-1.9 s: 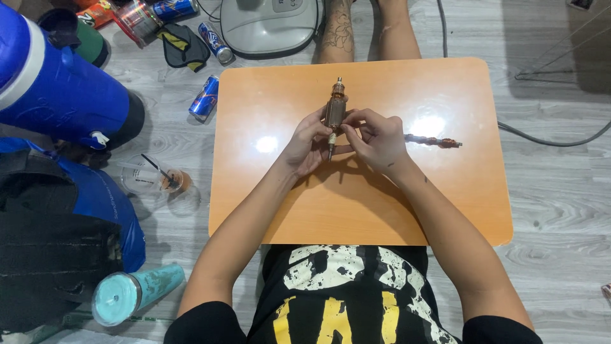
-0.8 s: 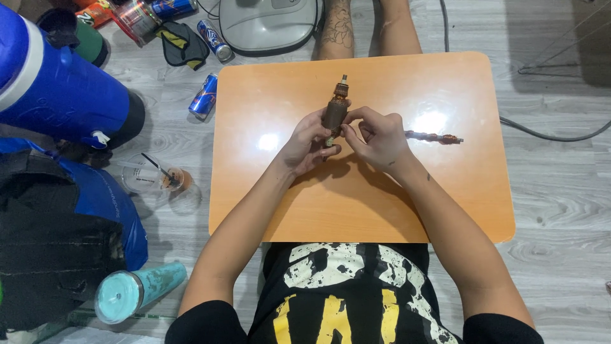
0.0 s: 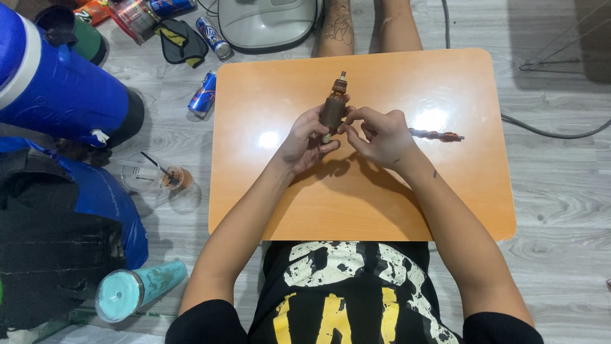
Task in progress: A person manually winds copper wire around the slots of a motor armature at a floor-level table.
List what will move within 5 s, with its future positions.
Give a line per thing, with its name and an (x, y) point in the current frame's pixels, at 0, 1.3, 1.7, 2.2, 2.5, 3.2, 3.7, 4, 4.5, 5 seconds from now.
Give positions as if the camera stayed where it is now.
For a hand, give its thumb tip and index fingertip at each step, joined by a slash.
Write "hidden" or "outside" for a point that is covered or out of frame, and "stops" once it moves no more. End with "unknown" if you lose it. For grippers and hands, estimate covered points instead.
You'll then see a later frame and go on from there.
motor armature: (332, 112) (334, 113) (333, 114) (333, 117) (334, 117) (338, 119) (342, 125) (343, 126) (345, 129) (343, 133)
left hand: (326, 129)/(345, 101) (330, 132)/(347, 97) (327, 132)/(347, 99) (329, 135)/(348, 101) (331, 136)/(348, 102) (336, 138)/(350, 111) (337, 143)/(355, 117) (337, 144)/(356, 118) (335, 145)/(357, 119) (332, 149)/(354, 125)
right hand: (350, 126)/(347, 125) (357, 125)/(352, 122) (356, 126)/(353, 123) (356, 126)/(352, 123) (357, 127)/(353, 124) (359, 123)/(355, 120) (360, 120)/(358, 116) (364, 115)/(362, 114) (372, 108)/(372, 107) (376, 106)/(376, 105)

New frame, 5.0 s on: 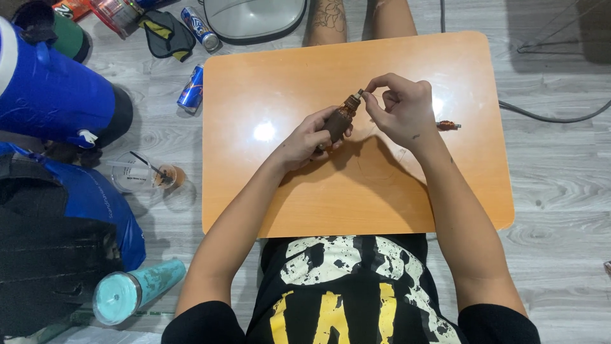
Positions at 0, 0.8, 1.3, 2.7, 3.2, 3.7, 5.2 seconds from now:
motor armature: (337, 124) (336, 127) (337, 127) (333, 136) (330, 143) (326, 141) (320, 138)
left hand: (327, 141)/(349, 115) (327, 137)/(351, 116) (340, 130)/(351, 122) (344, 146)/(353, 117) (334, 120)/(343, 125) (330, 114)/(336, 122) (317, 106)/(330, 118)
right hand: (370, 95)/(369, 94) (371, 92)/(360, 91) (371, 92)/(361, 89) (370, 96)/(353, 95) (367, 101)/(347, 99) (352, 103)/(342, 99) (350, 109)/(338, 109)

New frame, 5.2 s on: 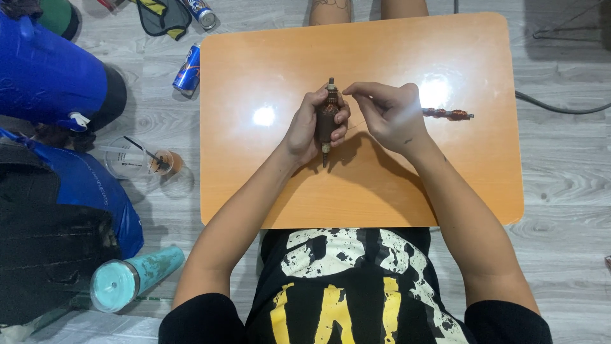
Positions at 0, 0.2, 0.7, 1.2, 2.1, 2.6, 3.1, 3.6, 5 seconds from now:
motor armature: (327, 122) (326, 121) (326, 121) (325, 125) (323, 124) (323, 119) (320, 113) (308, 107) (305, 107)
left hand: (324, 87)/(338, 100) (323, 87)/(338, 99) (325, 89)/(337, 102) (314, 90)/(338, 106) (324, 91)/(334, 110) (320, 85)/(332, 105) (310, 80)/(324, 96) (293, 77)/(307, 85) (286, 76)/(300, 83)
right hand: (361, 92)/(347, 92) (362, 93)/(349, 92) (362, 94)/(349, 94) (363, 93)/(350, 93) (359, 98)/(348, 102) (338, 113)/(333, 109) (332, 118)/(330, 114) (326, 127)/(323, 118) (332, 125)/(323, 118)

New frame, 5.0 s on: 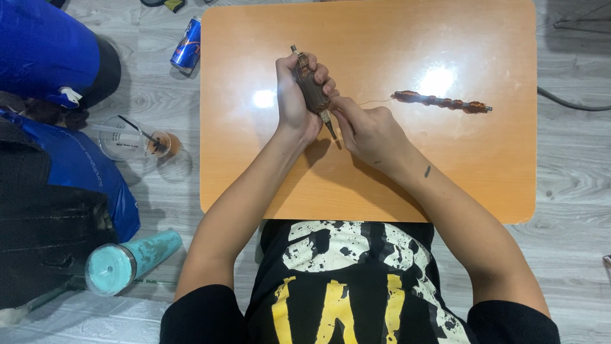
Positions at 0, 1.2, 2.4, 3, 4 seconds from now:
motor armature: (313, 93) (316, 95) (328, 104) (321, 99) (312, 95)
left hand: (294, 57)/(309, 66) (298, 59)/(313, 71) (320, 66)/(350, 64) (308, 61)/(341, 54) (284, 60)/(322, 55)
right hand: (341, 113)/(332, 104) (348, 105)/(342, 97) (354, 97)/(348, 90) (358, 93)/(357, 92) (362, 90)/(359, 89)

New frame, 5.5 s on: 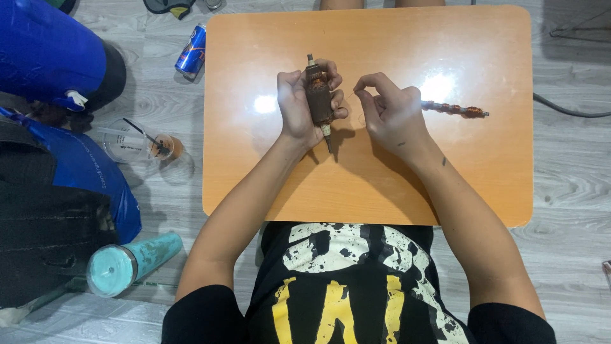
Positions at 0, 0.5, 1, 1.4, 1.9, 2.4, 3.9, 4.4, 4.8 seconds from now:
motor armature: (319, 102) (331, 98) (328, 92) (326, 87) (329, 74) (330, 70) (329, 71) (336, 80) (343, 91)
left hand: (298, 69)/(333, 69) (326, 96)/(330, 69) (323, 98)/(323, 62) (320, 89)/(323, 61) (323, 73)/(330, 48) (323, 65)/(339, 50) (326, 98)/(342, 52) (334, 106)/(347, 60) (344, 120)/(355, 62)
right hand: (364, 93)/(361, 92) (372, 86)/(368, 81) (375, 81)/(373, 79) (378, 78)/(376, 77) (380, 74)/(379, 71) (382, 72)/(380, 72) (379, 88)/(375, 83) (356, 103)/(352, 88) (356, 118)/(353, 116)

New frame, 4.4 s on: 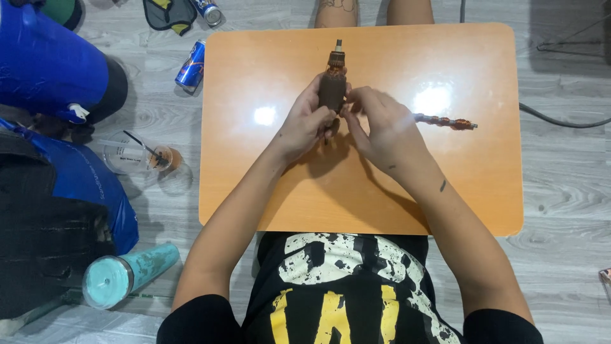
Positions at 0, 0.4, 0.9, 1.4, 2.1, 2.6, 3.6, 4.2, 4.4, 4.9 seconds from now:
motor armature: (332, 92) (339, 102) (346, 108) (351, 113) (356, 121) (357, 126) (355, 116) (358, 118) stops
left hand: (331, 116)/(342, 73) (340, 130)/(350, 75) (343, 137)/(360, 82) (346, 136)/(360, 80) (343, 143)/(368, 99) (344, 148)/(374, 112) (345, 142)/(370, 100) (346, 139)/(375, 108) stops
right hand: (351, 114)/(348, 100) (352, 128)/(348, 126) (360, 133)/(356, 128) (364, 133)/(362, 131) (367, 134)/(365, 132) (377, 136)/(374, 133) (378, 138)/(370, 135) (383, 138)/(375, 138) stops

